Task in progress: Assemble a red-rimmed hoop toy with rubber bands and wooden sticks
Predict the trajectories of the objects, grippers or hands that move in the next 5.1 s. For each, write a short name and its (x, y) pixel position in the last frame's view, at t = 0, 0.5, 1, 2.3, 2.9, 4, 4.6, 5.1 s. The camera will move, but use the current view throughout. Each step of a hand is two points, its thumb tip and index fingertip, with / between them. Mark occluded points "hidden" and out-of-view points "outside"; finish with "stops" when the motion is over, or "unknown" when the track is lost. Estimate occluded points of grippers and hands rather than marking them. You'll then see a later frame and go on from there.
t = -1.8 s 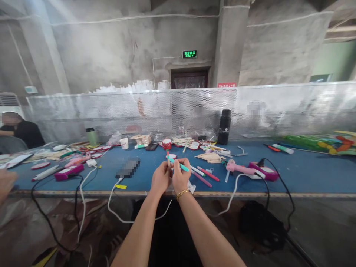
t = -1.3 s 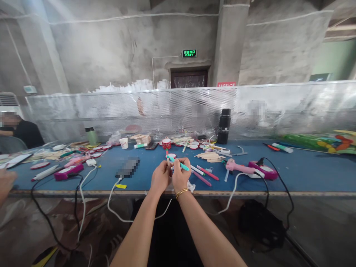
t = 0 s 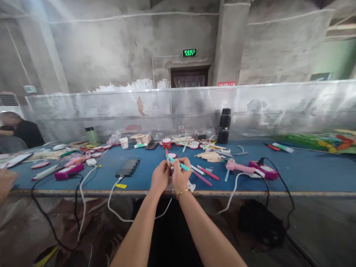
wooden stick with colored stripes: (167, 157) (167, 158) (167, 158) (167, 156) (166, 156) (163, 157) (160, 157) (161, 158)
teal marker: (179, 164) (179, 163) (178, 162) (210, 165) (210, 164) (178, 162) (184, 166) (181, 164)
left hand: (170, 165)/(171, 170) (169, 164)/(172, 167) (169, 163)/(172, 167) (171, 162)/(171, 169) (170, 163)/(172, 167) (170, 160)/(169, 164) stops
right hand: (177, 159)/(176, 163) (173, 159)/(175, 156) (171, 161)/(174, 156) (214, 166)/(207, 164) (212, 166)/(208, 163) (174, 164)/(170, 160) (182, 162)/(183, 167) (180, 159)/(183, 166)

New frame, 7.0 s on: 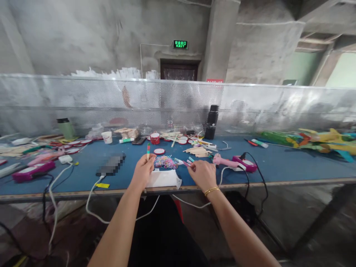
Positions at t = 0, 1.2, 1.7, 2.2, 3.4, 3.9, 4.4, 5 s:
pink marker: (185, 164) (183, 164) (178, 160) (165, 163) (183, 163) (182, 162) (190, 164) (192, 168)
right hand: (190, 167)/(192, 170) (189, 167)/(191, 168) (185, 162)/(185, 165) (170, 165)/(171, 166) (188, 164)/(190, 166) (186, 163)/(186, 163) (193, 163)/(195, 166) (162, 170)/(162, 174)

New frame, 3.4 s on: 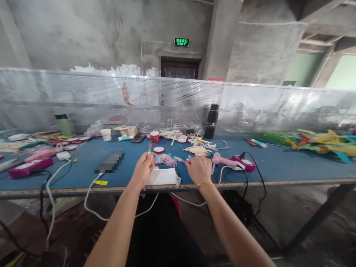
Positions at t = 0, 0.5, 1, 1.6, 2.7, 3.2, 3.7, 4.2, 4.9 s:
wooden stick with colored stripes: (150, 149) (150, 150) (150, 150) (147, 147) (154, 147) (157, 149) (158, 149) (158, 149) (155, 152)
pink marker: (182, 161) (182, 160) (189, 162) (192, 166) stops
right hand: (188, 163)/(190, 165) (185, 161)/(186, 161) (192, 162)/(195, 164) (162, 168)/(161, 172) (158, 152)/(159, 160) (161, 157)/(162, 156) (161, 158)/(161, 158) stops

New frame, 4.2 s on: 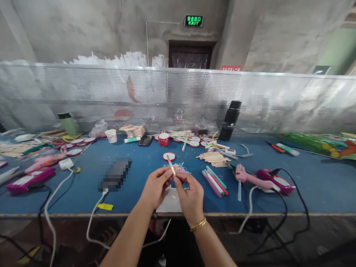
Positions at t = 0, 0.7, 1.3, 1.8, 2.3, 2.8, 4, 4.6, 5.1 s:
wooden stick with colored stripes: (172, 167) (169, 171) (167, 171) (169, 172) (169, 177) (169, 174) (173, 171) (172, 175) (172, 176)
pink hot glue gun: (251, 179) (251, 179) (251, 179) (247, 178) (244, 177) (255, 164) (208, 181) (195, 188) (195, 189)
left hand: (174, 171)/(174, 169) (168, 170)/(167, 169) (168, 169)/(166, 166) (166, 166)/(164, 165) (166, 169)/(164, 168) (166, 168)/(165, 167) (171, 165)/(168, 166) (169, 169)/(168, 169) (170, 169)/(167, 171)
right hand: (176, 177)/(175, 178) (174, 180)/(173, 179) (174, 178)/(172, 179) (241, 173)/(238, 168) (251, 179)/(246, 179) (266, 170)/(261, 162) (206, 191)/(191, 187) (198, 201)/(188, 204) (197, 200)/(188, 206)

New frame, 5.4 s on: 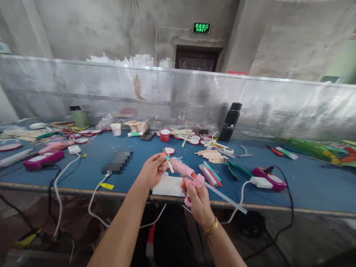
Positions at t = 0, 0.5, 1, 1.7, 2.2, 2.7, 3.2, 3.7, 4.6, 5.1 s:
pink hot glue gun: (188, 174) (188, 174) (188, 174) (188, 176) (189, 178) (189, 179) stops
right hand: (189, 181)/(180, 188) (188, 181)/(181, 190) (188, 181)/(183, 192) (188, 184)/(184, 196) (189, 187)/(185, 196) (190, 189)/(186, 201) (191, 190)/(186, 203) (191, 192)/(187, 203) (191, 193)/(188, 205) unknown

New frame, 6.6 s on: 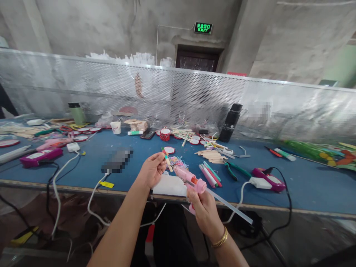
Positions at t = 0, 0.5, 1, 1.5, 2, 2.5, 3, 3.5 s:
pink hot glue gun: (190, 178) (190, 179) (192, 177) (236, 164) (233, 158) (225, 161) (230, 167) (232, 169)
right hand: (190, 188)/(186, 200) (190, 191)/(185, 200) (193, 190)/(187, 195) (240, 174)/(239, 163) (237, 163)/(237, 158) (228, 165)/(228, 159) (236, 170)/(233, 165) (228, 166)/(226, 162)

